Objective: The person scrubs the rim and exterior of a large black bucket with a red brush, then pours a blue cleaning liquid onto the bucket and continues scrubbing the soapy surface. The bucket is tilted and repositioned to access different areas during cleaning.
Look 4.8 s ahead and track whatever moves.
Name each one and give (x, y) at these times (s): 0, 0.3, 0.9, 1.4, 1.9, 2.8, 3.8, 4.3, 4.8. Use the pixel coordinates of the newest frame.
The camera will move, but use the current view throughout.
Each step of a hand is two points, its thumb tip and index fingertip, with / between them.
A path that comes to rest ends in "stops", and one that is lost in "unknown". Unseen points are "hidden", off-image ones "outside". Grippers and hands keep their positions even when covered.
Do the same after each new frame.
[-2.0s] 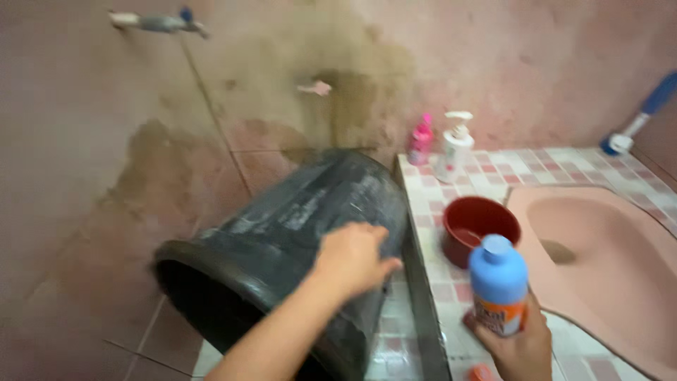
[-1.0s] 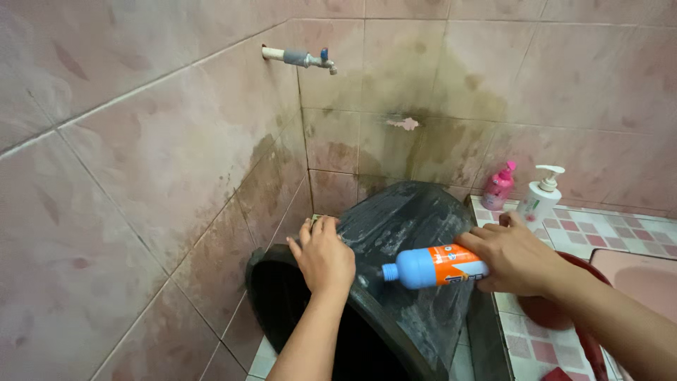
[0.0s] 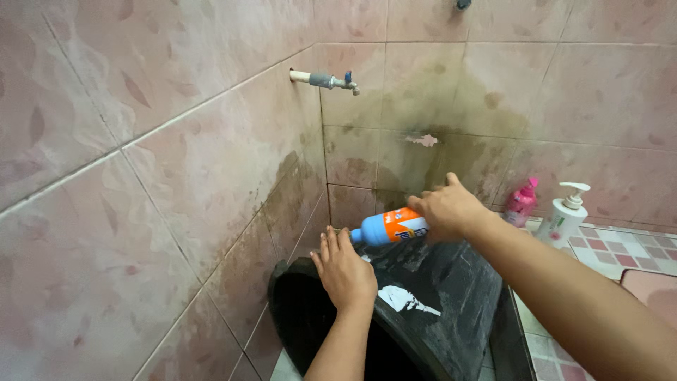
blue cleaner bottle with orange label: (398, 225) (448, 211) (442, 233) (471, 212) (466, 259) (499, 230) (440, 213) (479, 241) (536, 309)
left hand: (355, 257)/(342, 230) (350, 256)/(343, 230) (350, 256)/(343, 231) (351, 256)/(345, 233) (357, 254)/(349, 233) (358, 252)/(353, 236) (345, 239)/(334, 227) (347, 245)/(337, 229) (360, 245)/(350, 228)
right hand: (435, 240)/(417, 211) (482, 227)/(470, 202) (483, 248)/(467, 219) (505, 217)/(499, 209) (514, 276)/(497, 245) (541, 244)/(530, 218) (476, 222)/(469, 203) (499, 277)/(510, 250) (519, 337)/(535, 310)

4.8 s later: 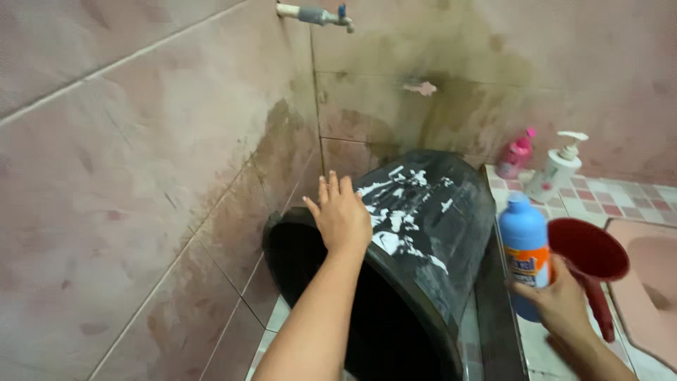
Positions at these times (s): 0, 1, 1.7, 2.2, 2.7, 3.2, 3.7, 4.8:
blue cleaner bottle with orange label: (526, 256) (662, 373) outside outside outside outside outside hidden
red scrub brush: (570, 347) (570, 347) (570, 347) (570, 347) (570, 347) (558, 337) (559, 341) (372, 215)
left hand: (355, 196)/(345, 179) (371, 200)/(354, 181) (560, 285)/(551, 250) (567, 313)/(564, 262) (534, 287)/(533, 237) (526, 296)/(523, 245) (516, 293)/(512, 242) (353, 207)/(339, 188)
right hand: (507, 283)/(524, 258) (615, 371)/(647, 363) outside outside outside/(546, 360) (543, 339)/(565, 324) (567, 343)/(568, 334) (371, 230)/(366, 202)

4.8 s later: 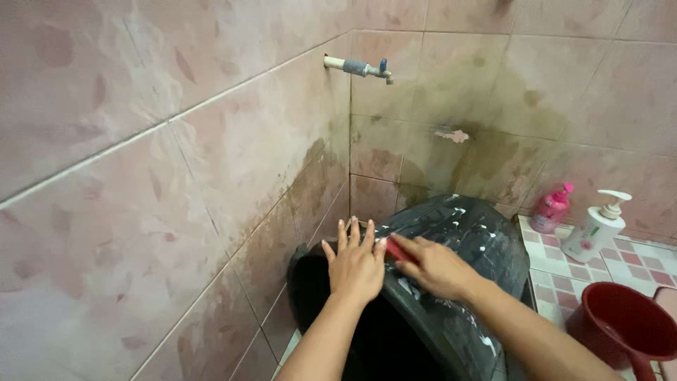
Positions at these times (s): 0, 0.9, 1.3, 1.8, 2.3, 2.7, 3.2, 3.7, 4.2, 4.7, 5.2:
large black bucket: (410, 291) (414, 269) (415, 273) (413, 275) (413, 271) (415, 285) (414, 283) (415, 281) (404, 275) (408, 271) (412, 267)
red scrub brush: (401, 252) (397, 269) (420, 234) (469, 222) (454, 267) (434, 263) (436, 274) (434, 287) (431, 302) (437, 280) (354, 236)
left hand: (382, 242)/(368, 222) (379, 250)/(361, 229) (381, 250)/(366, 228) (380, 249)/(365, 225) (381, 248)/(365, 225) (381, 248)/(366, 226) (382, 249)/(369, 228) (381, 246)/(361, 223) (378, 242)/(355, 220) (383, 247)/(356, 224) (375, 252)/(334, 233)
right hand: (399, 268)/(394, 238) (405, 287)/(396, 253) (420, 244)/(419, 218) (467, 228)/(471, 210) (460, 293)/(454, 256) (442, 283)/(438, 250) (446, 292)/(446, 259) (379, 252)/(370, 236) (437, 311)/(425, 278) (447, 289)/(433, 260) (359, 234)/(350, 224)

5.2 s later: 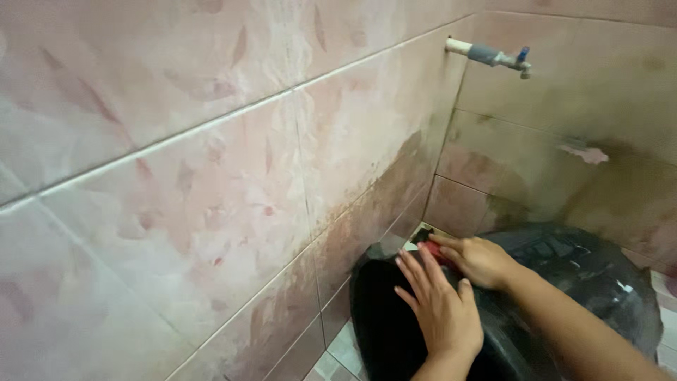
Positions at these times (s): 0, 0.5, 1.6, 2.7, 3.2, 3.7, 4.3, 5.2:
large black bucket: (502, 307) (491, 306) (508, 293) (518, 298) (522, 305) (521, 307) (516, 302) (506, 302)
red scrub brush: (436, 252) (494, 300) (541, 236) (493, 258) (485, 323) (541, 276) (548, 260) (515, 320)
left hand: (465, 280)/(419, 246) (459, 277)/(415, 252) (448, 284)/(407, 259) (441, 277)/(407, 249) (443, 273)/(412, 246) (443, 270)/(415, 241) (441, 271)/(413, 243) (449, 268)/(417, 240)
right hand: (442, 251)/(431, 237) (496, 300)/(478, 270) (528, 234)/(532, 225) (503, 284)/(495, 255) (500, 348)/(479, 292) (542, 298)/(540, 261) (551, 272)/(555, 248) (540, 336)/(524, 297)

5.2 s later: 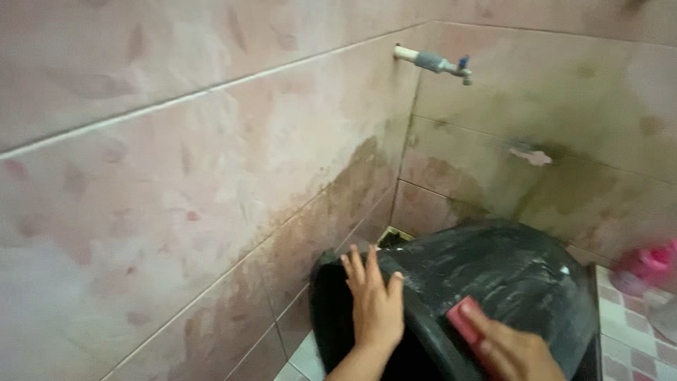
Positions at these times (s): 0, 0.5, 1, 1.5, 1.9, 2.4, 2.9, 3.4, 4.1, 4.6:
large black bucket: (453, 305) (459, 313) (457, 315) (464, 310) (459, 305) (451, 298) (437, 293) (434, 296) (454, 306) (454, 312)
red scrub brush: (467, 322) (483, 292) outside (453, 330) (420, 291) (402, 273) (421, 277) (409, 273) (355, 249) (498, 356)
right hand: (490, 337)/(475, 299) (496, 304)/(484, 311) (516, 364)/(504, 327) (498, 349)/(485, 316) (428, 288)/(415, 260) (408, 276)/(395, 256) (423, 268)/(412, 257) (409, 266)/(396, 255) (362, 252)/(346, 245) (499, 358)/(487, 326)

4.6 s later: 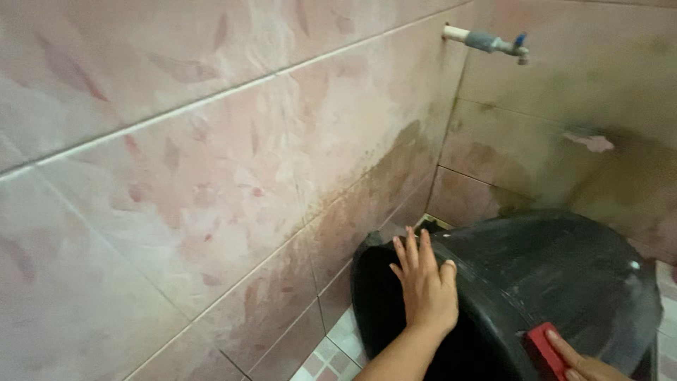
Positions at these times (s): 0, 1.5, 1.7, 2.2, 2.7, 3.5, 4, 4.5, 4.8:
large black bucket: (506, 302) (512, 270) (516, 272) (513, 277) (516, 275) (514, 280) (502, 288) (503, 308) (500, 304)
red scrub brush: (548, 350) (505, 220) (422, 241) (465, 226) (449, 259) (478, 290) (496, 310) (528, 356) outside
left hand: (447, 263)/(419, 232) (432, 269)/(414, 242) (439, 275)/(414, 239) (437, 274)/(407, 238) (443, 271)/(407, 236) (439, 271)/(400, 233) (446, 270)/(417, 234) (437, 261)/(413, 232) (433, 258)/(410, 231)
right hand: (549, 352)/(536, 320) (504, 227)/(500, 220) (430, 245)/(416, 233) (462, 231)/(460, 228) (462, 270)/(445, 249) (407, 243)/(395, 238) (510, 326)/(492, 290) (547, 365)/(535, 332) outside/(531, 354)

